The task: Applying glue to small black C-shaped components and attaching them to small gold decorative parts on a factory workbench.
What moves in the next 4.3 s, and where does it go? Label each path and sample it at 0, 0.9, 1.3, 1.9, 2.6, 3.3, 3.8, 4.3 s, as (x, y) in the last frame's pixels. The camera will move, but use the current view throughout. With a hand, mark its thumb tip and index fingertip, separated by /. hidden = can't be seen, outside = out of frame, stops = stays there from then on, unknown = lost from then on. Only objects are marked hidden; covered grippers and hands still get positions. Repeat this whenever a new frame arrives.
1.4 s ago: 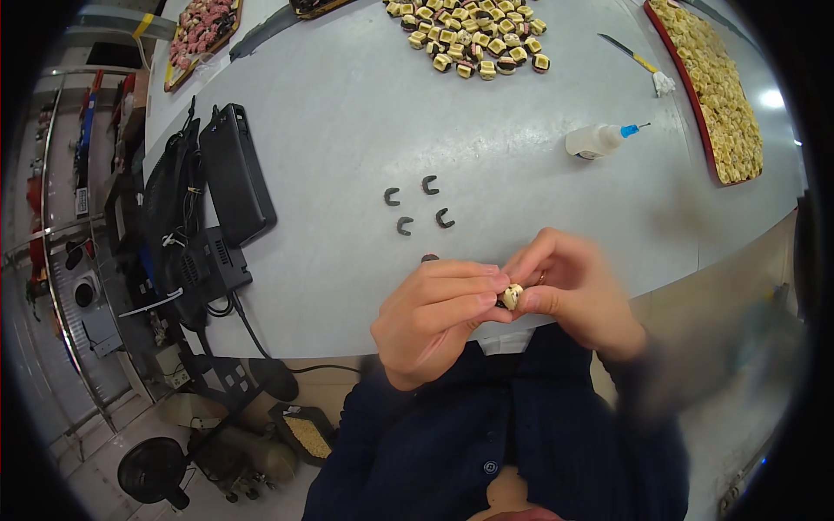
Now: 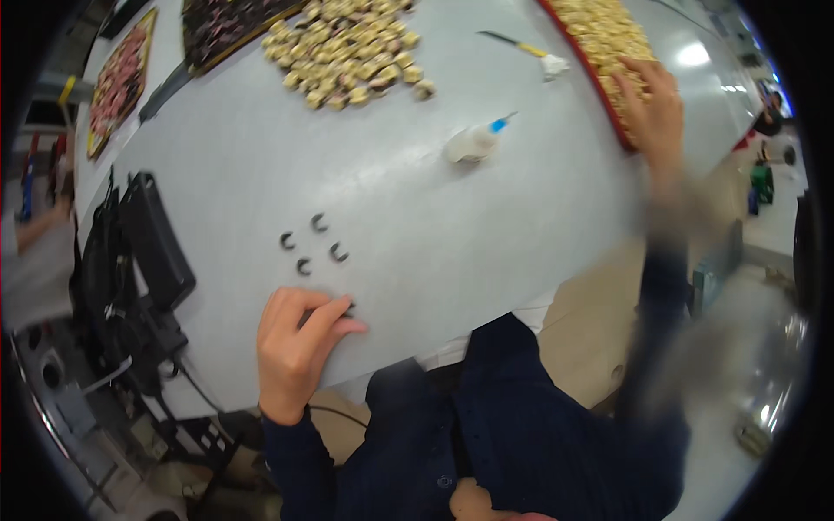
black C-shaped clip: (348, 310) (359, 320) (352, 329) (375, 324) (380, 200) stops
black C-shaped clip: (304, 267) (304, 267) (304, 267) (304, 267) (309, 261) (319, 278) (330, 297) (341, 312)
small gold decorative part: hidden (400, 310) (370, 325) (377, 332) (380, 203) stops
small gold decorative part: hidden hidden hidden hidden hidden hidden (422, 259) (356, 307)
left hand: (348, 321)/(341, 297) (365, 328)/(350, 308) (370, 332)/(343, 315) (386, 347)/(353, 316) (304, 271)/(300, 253) (330, 280)/(315, 269) (341, 301)/(325, 285) (356, 314)/(331, 294)
right hand: (625, 72)/(627, 58) (411, 319)/(388, 292) (372, 344)/(371, 306) (381, 341)/(353, 309) (510, 202)/(510, 171) (608, 29)/(611, 26) (435, 280)/(427, 250) (373, 311)/(365, 299)

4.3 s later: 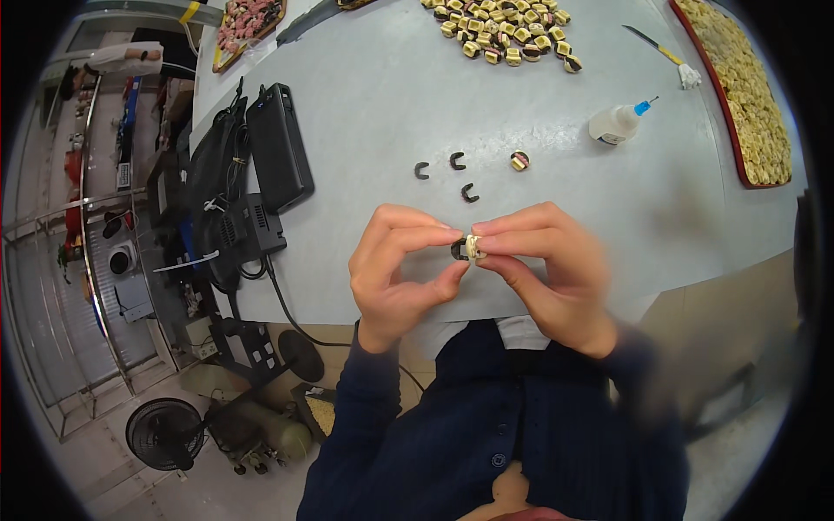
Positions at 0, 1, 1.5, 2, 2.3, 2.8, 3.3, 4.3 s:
black C-shaped clip: (459, 247) (490, 263) (537, 192) (574, 129) (574, 129) hidden hidden hidden
small gold decorative part: (474, 246) (501, 259) (559, 219) (566, 77) stops
left hand: (466, 259)/(451, 231) (494, 278)/(481, 251) (423, 218)/(417, 194) (413, 182)/(416, 158) (410, 183)/(408, 154) (426, 178)/(414, 152) (429, 179)/(417, 151) (424, 194)/(412, 166)
right hand: (486, 258)/(486, 240) (498, 269)/(494, 231) (553, 226)/(538, 196) (588, 189)/(595, 135) (742, 113)/(740, 96) (744, 70)/(744, 66) (739, 70)/(738, 64) (766, 113)/(760, 87)

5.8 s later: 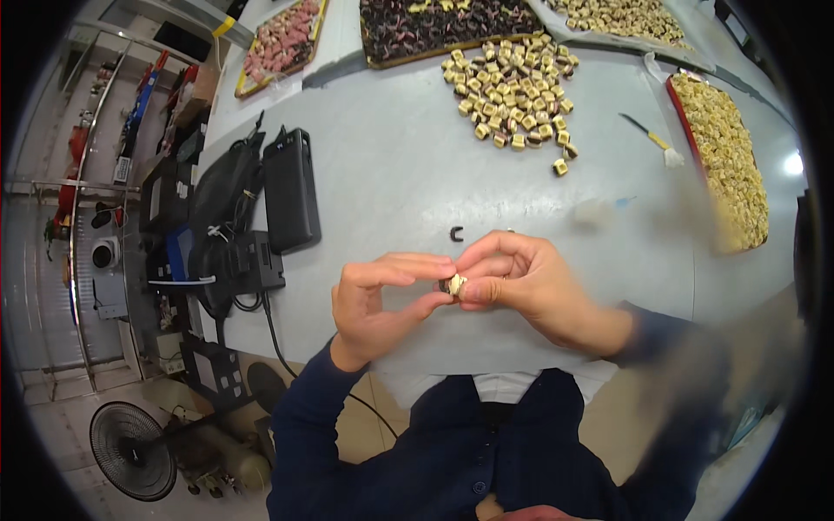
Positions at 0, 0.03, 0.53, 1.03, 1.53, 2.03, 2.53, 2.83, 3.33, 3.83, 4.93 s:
black C-shaped clip: (444, 285) (444, 288) (453, 290) (487, 251) (579, 274) (594, 216) (600, 179) (602, 162) stops
black C-shaped clip: (456, 233) (456, 233) (456, 233) (456, 233) (456, 233) (456, 233) (456, 233) (453, 239) (449, 237) (487, 304) (632, 221)
small gold decorative part: (456, 284) (456, 287) (463, 291) (487, 247) (581, 275) (736, 155) (648, 158) (600, 163) stops
small gold decorative part: hidden hidden hidden hidden hidden hidden hidden hidden hidden (582, 303) (633, 217)
left hand: (448, 300)/(408, 277) (448, 301)/(408, 279) (453, 293)/(422, 282) (428, 271)/(406, 253) (446, 271)/(444, 267) (447, 270)/(442, 266) (449, 254)/(447, 231) (444, 254)/(445, 231) (441, 247)/(442, 218) (495, 313)/(481, 279) (464, 284)/(459, 261)
right hand: (465, 290)/(457, 267) (465, 290)/(457, 268) (470, 293)/(462, 260) (500, 255)/(483, 229) (615, 265)/(578, 220) (747, 163)/(721, 114) (624, 148)/(615, 124) (675, 129)/(676, 108) (711, 121)/(715, 114) (609, 315)/(620, 286) (646, 230)/(648, 202)

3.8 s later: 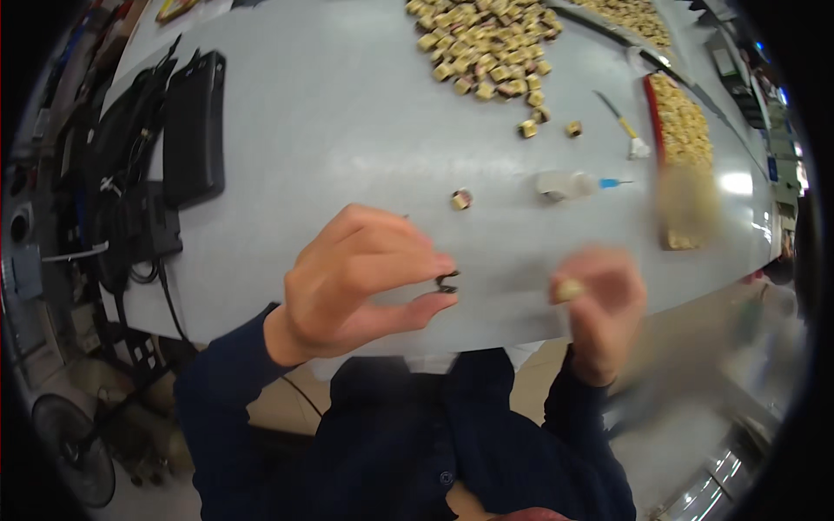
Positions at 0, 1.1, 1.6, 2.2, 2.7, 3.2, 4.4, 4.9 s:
black C-shaped clip: (447, 281) (601, 199) (577, 152) (577, 152) (577, 152) (577, 152) (577, 152) hidden
black C-shaped clip: hidden (396, 229) (391, 224) (415, 245) (434, 280) (428, 278) (568, 132) hidden
small gold decorative part: (461, 199) (461, 199) (461, 199) (461, 199) (461, 199) (461, 199) (483, 187) (524, 105)
small gold decorative part: (567, 289) (605, 196) (577, 149) (577, 149) (577, 149) (577, 149) (577, 149) hidden
small gold decorative part: hidden hidden hidden hidden (535, 288) (442, 275) (571, 131) hidden
left hand: (442, 286)/(441, 249) (397, 246)/(397, 218) (389, 237)/(388, 213) (416, 259)/(408, 234) (430, 292)/(424, 260) (428, 297)/(410, 265) (503, 195)/(519, 87) (517, 91)/(510, 4)
right hand: (573, 297)/(589, 268) (607, 210)/(612, 183) (668, 149)/(673, 151) (696, 159)/(694, 142) (545, 294)/(567, 255) (454, 277)/(467, 231) (578, 164)/(582, 122) (587, 80)/(590, 54)

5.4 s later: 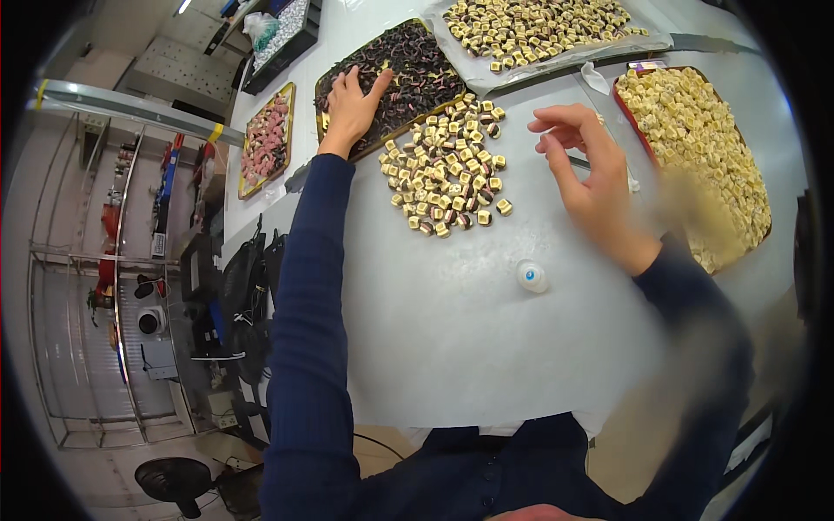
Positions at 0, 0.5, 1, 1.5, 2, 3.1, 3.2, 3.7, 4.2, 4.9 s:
handful of black and pink C-shaped clips: hidden hidden hidden hidden hidden (390, 75) (388, 75) (381, 73) (382, 70) (360, 60)
left hand: (389, 77)/(352, 67) (370, 53)/(341, 53) (379, 48)/(361, 41) (400, 48)/(395, 43) (381, 70)/(381, 61) (397, 86)/(388, 56) (396, 86)/(386, 57) (393, 80)/(382, 57) (390, 74)/(380, 56) (376, 56)/(363, 48)
right hand: (551, 140)/(539, 117) (535, 157)/(525, 138) (533, 164)/(520, 149) (522, 161)/(514, 145) (534, 157)/(526, 144) stops

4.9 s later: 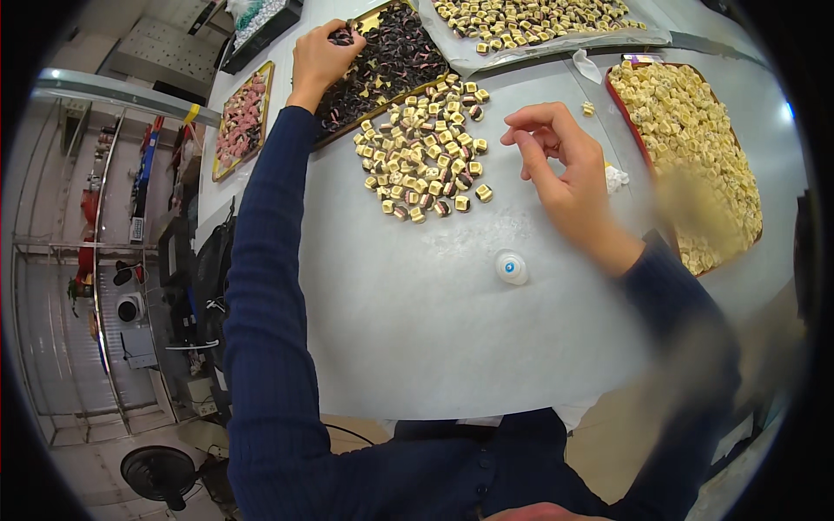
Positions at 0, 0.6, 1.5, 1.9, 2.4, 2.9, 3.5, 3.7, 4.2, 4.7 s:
handful of black and pink C-shaped clips: (341, 38) (256, 55) (328, 328) (347, 328) (338, 321) (304, 319) stops
glue bottle with blue nozzle: (511, 267) (511, 267) (511, 267) (511, 267) (511, 267) (511, 267) (511, 267) (511, 267) (514, 266) (486, 224)
left hand: (359, 34)/(346, 26) (280, 47)/(267, 34) (348, 326)/(326, 301) (375, 365)/(336, 289) (353, 357)/(327, 270) (371, 350)/(378, 339) (434, 342)/(439, 326) (405, 335)/(403, 303) (426, 352)/(421, 323) (326, 285)/(404, 261)
right hand: (522, 136)/(513, 123) (516, 134)/(508, 121) (535, 125)/(522, 106) (540, 127)/(525, 106) (540, 124)/(527, 104) (542, 125)/(528, 104) (540, 303)/(550, 203) (519, 316)/(528, 218) (522, 279)/(515, 215) (501, 227)/(491, 186)

